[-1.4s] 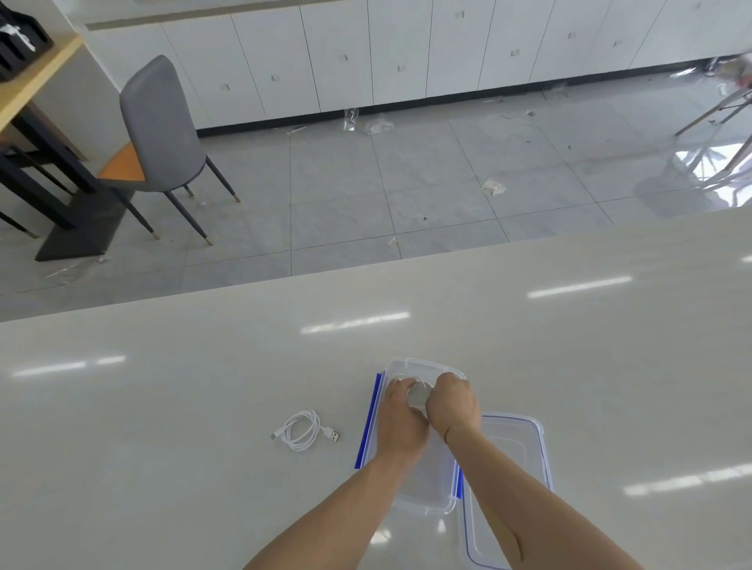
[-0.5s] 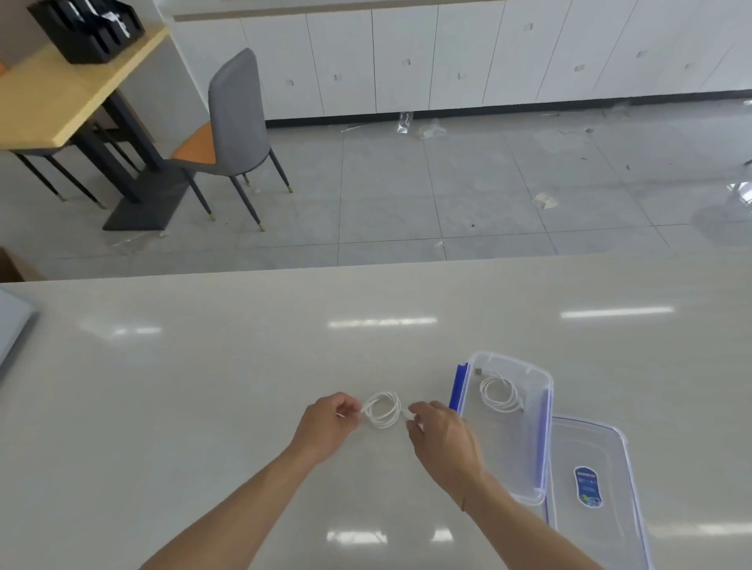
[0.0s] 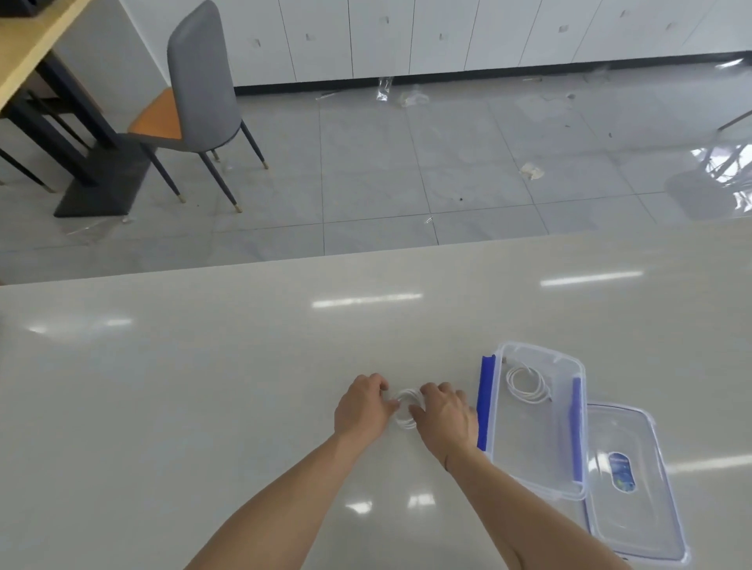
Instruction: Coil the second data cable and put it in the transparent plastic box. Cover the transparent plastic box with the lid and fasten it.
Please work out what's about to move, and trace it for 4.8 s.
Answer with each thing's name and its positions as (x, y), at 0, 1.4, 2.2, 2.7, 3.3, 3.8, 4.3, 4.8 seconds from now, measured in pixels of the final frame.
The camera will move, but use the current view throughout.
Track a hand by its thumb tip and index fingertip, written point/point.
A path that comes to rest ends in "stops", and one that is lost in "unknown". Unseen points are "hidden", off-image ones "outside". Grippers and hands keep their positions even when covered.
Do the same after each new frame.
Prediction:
white coiled data cable: (408, 408) (433, 409) (538, 439) (525, 446) stops
transparent lid with blue label: (625, 477) (625, 477) (625, 477) (625, 477) (625, 477) (625, 477) (613, 473) (626, 511)
left hand: (398, 396)/(385, 387) (416, 404)/(416, 405) (514, 411)/(519, 410) (499, 416)/(501, 421) (508, 418)/(502, 419) (555, 456)/(550, 455) outside/(602, 557) outside/(579, 527)
right hand: (413, 400)/(423, 395) (448, 410)/(457, 402) (562, 441)/(557, 430) (553, 431)/(538, 424) (552, 416)/(537, 410) (640, 461)/(641, 442) (644, 529)/(667, 501) (661, 568)/(676, 543)

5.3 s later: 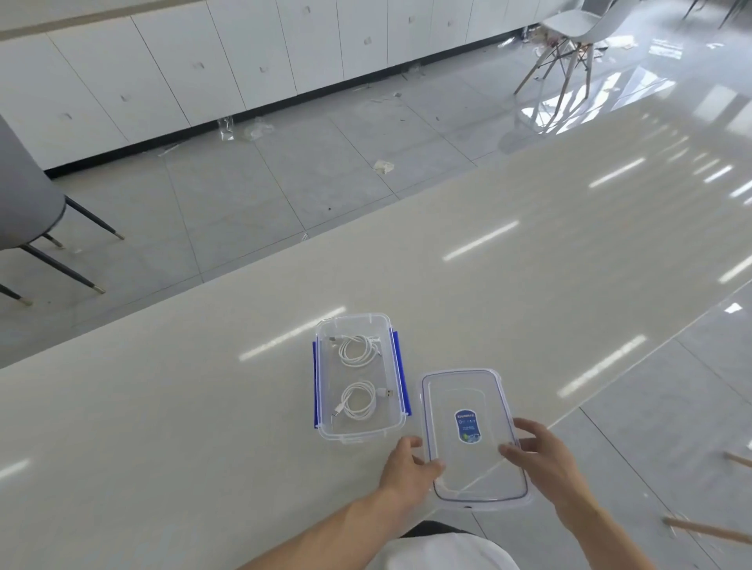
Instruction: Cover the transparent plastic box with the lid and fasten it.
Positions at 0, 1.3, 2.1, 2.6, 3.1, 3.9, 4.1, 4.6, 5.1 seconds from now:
transparent plastic box with blue latches: (360, 377) (360, 377) (360, 377) (360, 377) (358, 380) (360, 378) (361, 377) (359, 377) (337, 408)
transparent lid with blue label: (470, 434) (356, 370) (362, 374) (359, 374) (363, 376) (363, 376) (365, 376) (362, 373) (339, 403)
left hand: (443, 459)/(422, 441) (325, 389)/(308, 381) (330, 391)/(316, 388) (331, 390)/(300, 376) (331, 390)/(320, 385) (325, 386)/(317, 373) (325, 385)/(321, 377) (330, 377)/(321, 378) (303, 421)/(297, 427)
right hand: (503, 454)/(510, 429) (384, 378)/(394, 353) (388, 384)/(398, 360) (347, 382)/(345, 343) (338, 379)/(326, 346) (337, 377)/(327, 346) (336, 376)/(326, 346) (370, 351)/(374, 324) (358, 396)/(366, 387)

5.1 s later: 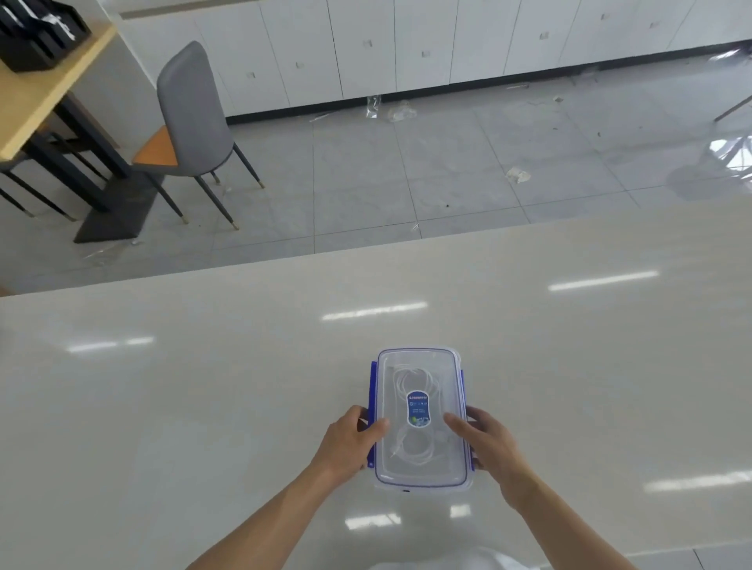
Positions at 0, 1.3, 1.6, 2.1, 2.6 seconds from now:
transparent plastic box with blue latches: (418, 421) (385, 453) (393, 453) stops
transparent lid with blue label: (419, 415) (383, 447) (391, 447) stops
left hand: (383, 420)/(375, 422) (391, 476)/(393, 385) (399, 452)/(365, 387) (380, 423)/(375, 386) (380, 410)/(374, 387)
right hand: (444, 417)/(452, 409) (416, 434)/(422, 421) (413, 409)/(406, 389) (407, 406)/(395, 387) (408, 408)/(403, 391)

